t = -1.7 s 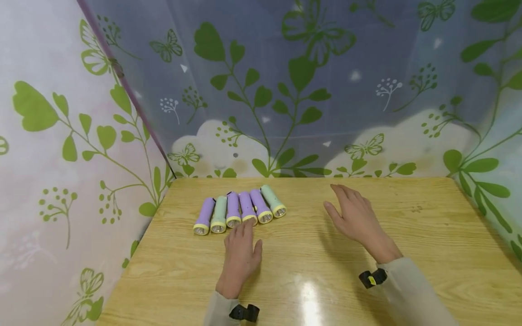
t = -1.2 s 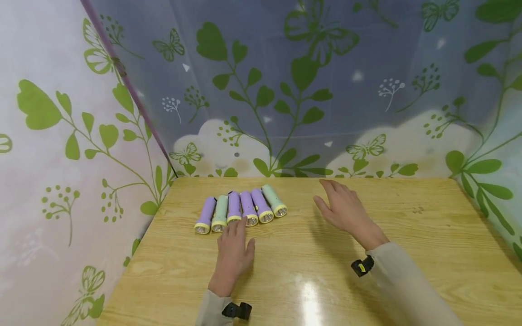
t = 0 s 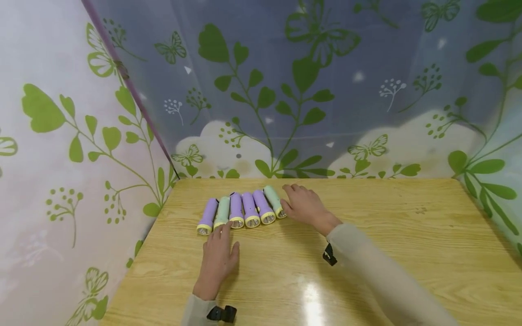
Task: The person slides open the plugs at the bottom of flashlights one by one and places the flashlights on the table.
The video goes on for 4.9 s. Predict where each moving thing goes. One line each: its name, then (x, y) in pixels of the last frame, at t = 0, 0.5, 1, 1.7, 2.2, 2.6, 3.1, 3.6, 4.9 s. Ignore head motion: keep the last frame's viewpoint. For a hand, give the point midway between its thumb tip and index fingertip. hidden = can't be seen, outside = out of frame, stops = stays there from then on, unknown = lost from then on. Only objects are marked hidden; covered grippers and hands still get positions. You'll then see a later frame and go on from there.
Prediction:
mint green flashlight: (275, 201) (275, 201) (275, 201) (272, 197) (276, 199) (279, 199) (283, 197) (286, 193) (295, 197)
left hand: (236, 228) (235, 229) (237, 230) (242, 228) (244, 227) (245, 223) (257, 212) (263, 200) (275, 181)
right hand: (282, 192) (274, 192) (272, 194) (274, 195) (277, 195) (280, 192) (283, 191) (285, 187) (295, 189)

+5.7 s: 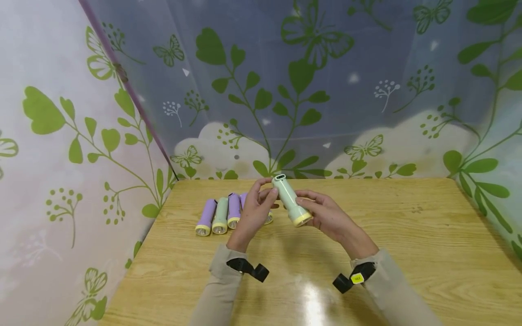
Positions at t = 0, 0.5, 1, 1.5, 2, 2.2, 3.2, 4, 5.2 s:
left hand: (275, 183) (278, 184) (281, 187) (283, 188) (287, 189) stops

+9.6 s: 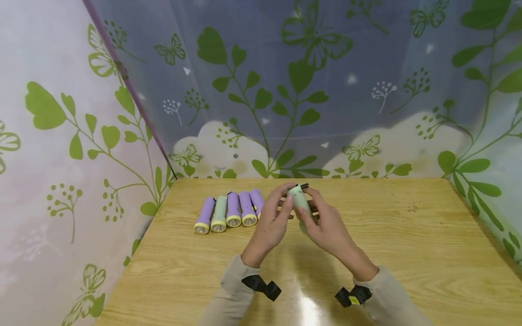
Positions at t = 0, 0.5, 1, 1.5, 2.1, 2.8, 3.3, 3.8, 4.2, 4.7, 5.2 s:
mint green flashlight: (302, 206) (310, 204) (318, 205) (318, 208) (326, 214) (338, 221) stops
left hand: (292, 188) (298, 197) (309, 207) (312, 210) (318, 216) (330, 222) stops
right hand: (298, 198) (304, 193) (309, 194) (312, 197) (319, 203) (329, 208) (332, 210) (333, 212) (333, 213) (335, 213) (337, 210)

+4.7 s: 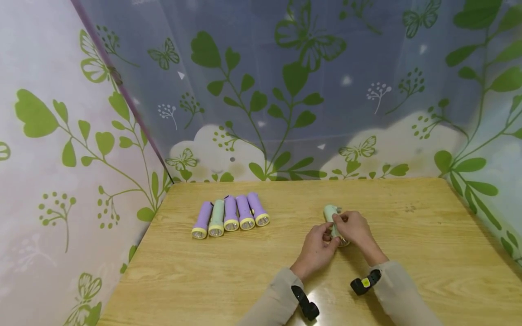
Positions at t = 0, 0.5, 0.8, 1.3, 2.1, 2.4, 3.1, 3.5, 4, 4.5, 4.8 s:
left hand: (332, 227) (330, 225) (322, 216) (298, 202) (257, 202) (246, 206) (235, 216) (236, 217) (239, 218) stops
right hand: (333, 214) (335, 212) (333, 199) (311, 183) (284, 187) (273, 190) (259, 205) (260, 209) (264, 209) stops

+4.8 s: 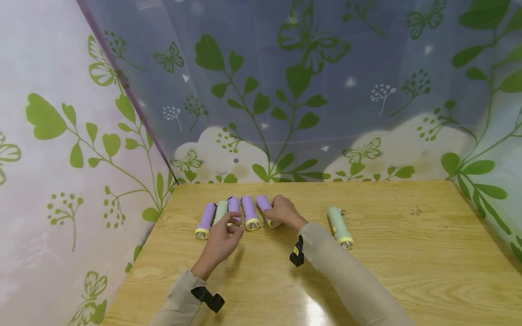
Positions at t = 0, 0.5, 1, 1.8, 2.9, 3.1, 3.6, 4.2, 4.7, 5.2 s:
purple flashlight: (268, 210) (268, 206) (277, 203) (281, 200) (284, 206) stops
left hand: (245, 218) (248, 214) (256, 206) (265, 196) (273, 192) stops
right hand: (270, 211) (270, 205) (279, 201) (282, 201) (285, 206) stops

